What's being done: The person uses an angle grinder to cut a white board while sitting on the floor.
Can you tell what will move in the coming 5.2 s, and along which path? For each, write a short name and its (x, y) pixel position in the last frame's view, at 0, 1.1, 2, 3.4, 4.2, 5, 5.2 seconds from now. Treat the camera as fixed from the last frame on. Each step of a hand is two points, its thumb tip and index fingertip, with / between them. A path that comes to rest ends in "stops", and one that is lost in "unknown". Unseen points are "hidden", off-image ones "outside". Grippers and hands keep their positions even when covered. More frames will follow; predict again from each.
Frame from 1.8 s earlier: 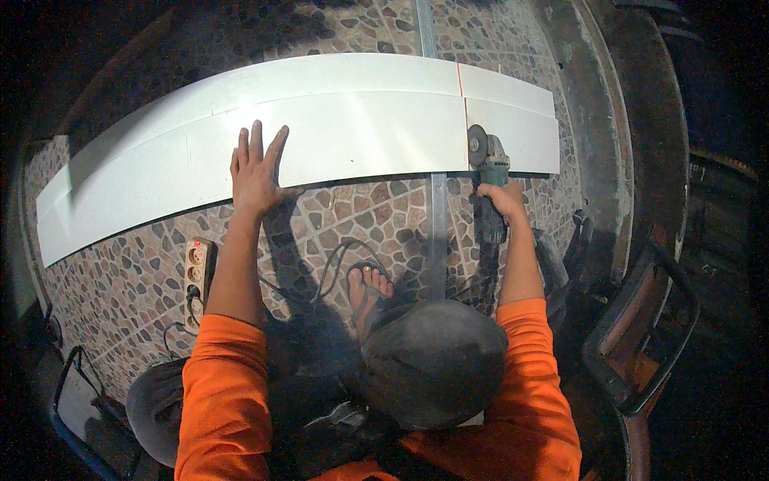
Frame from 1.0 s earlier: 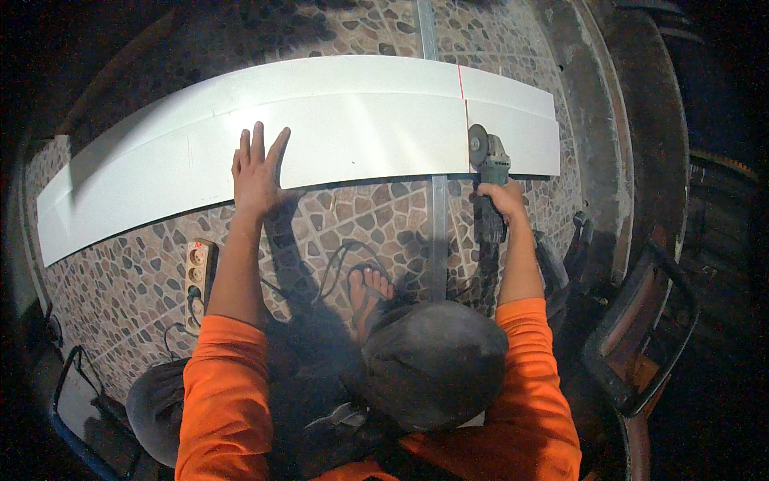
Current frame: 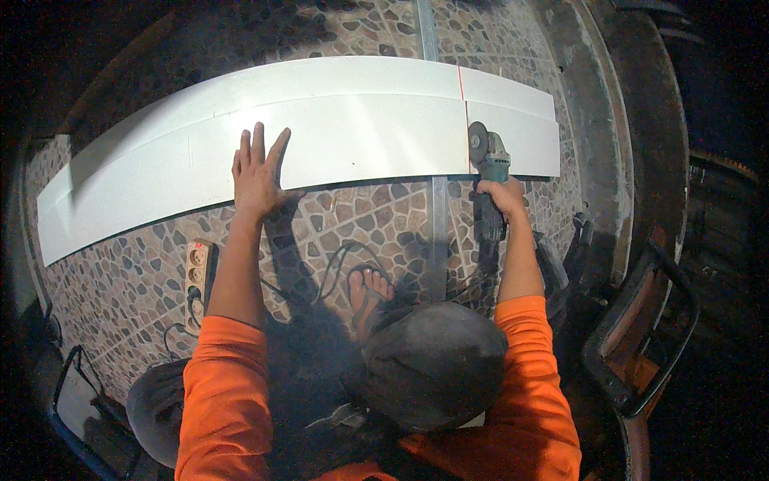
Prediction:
green angle grinder: (493, 172) (492, 169) (491, 164) (494, 154) (492, 136) stops
right hand: (480, 187)/(488, 186) (480, 183)/(487, 182) (479, 178)/(484, 177) (481, 169)/(487, 168) (478, 149)/(483, 150) stops

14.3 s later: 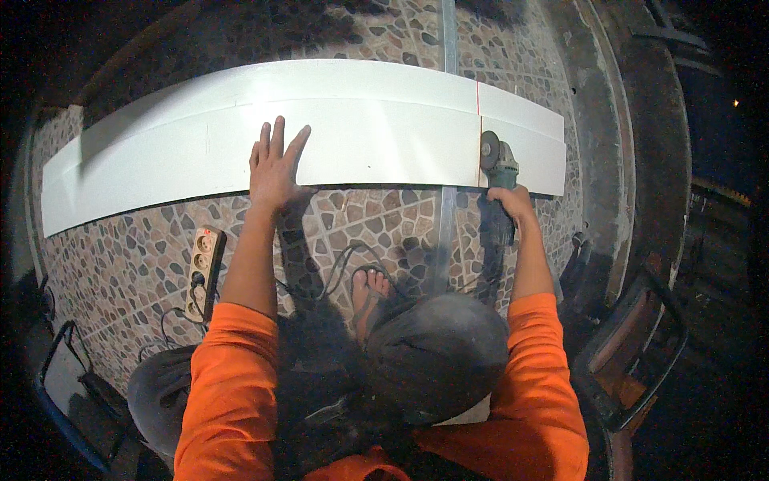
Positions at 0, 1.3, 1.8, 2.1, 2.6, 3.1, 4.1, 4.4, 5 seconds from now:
green angle grinder: (502, 179) (501, 186) (500, 191) (500, 194) (497, 201) (498, 202) (497, 206) stops
right hand: (490, 195)/(495, 194) (489, 201)/(496, 201) (487, 206)/(493, 205) (487, 209)/(493, 206) (486, 216)/(491, 211) stops

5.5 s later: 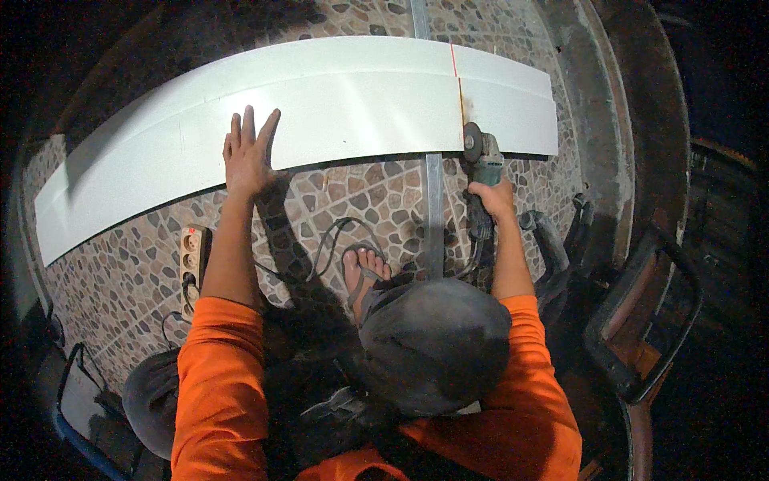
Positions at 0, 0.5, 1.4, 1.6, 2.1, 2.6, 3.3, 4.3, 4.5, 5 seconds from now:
green angle grinder: (485, 176) (500, 160) (490, 105) (489, 105) (490, 104) (488, 104) (487, 103) (488, 98) stops
right hand: (471, 187)/(482, 181) (487, 168)/(491, 166) (477, 117)/(479, 117) stops

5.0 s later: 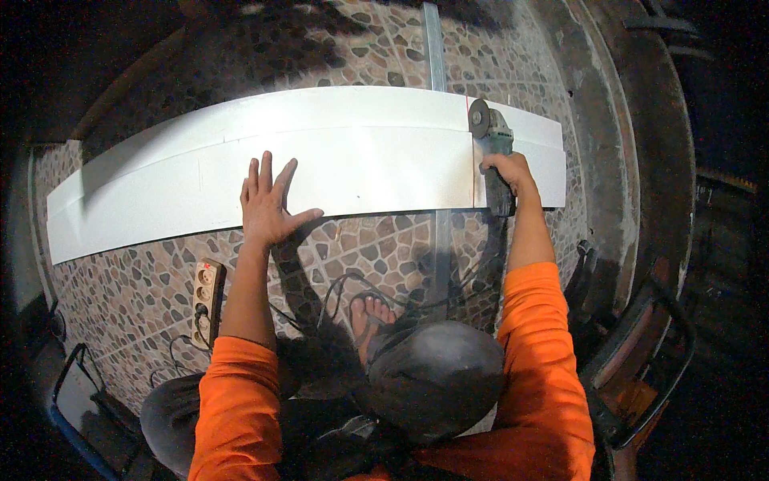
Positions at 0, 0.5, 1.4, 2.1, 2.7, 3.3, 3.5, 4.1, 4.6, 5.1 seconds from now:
green angle grinder: (497, 148) (498, 147) (496, 141) (496, 137) (496, 132) (501, 128) (498, 127) stops
right hand: (486, 165)/(492, 168) (485, 162)/(493, 167) (484, 157)/(492, 162) (484, 153)/(492, 157) (485, 146)/(491, 151) (486, 142)/(493, 147) stops

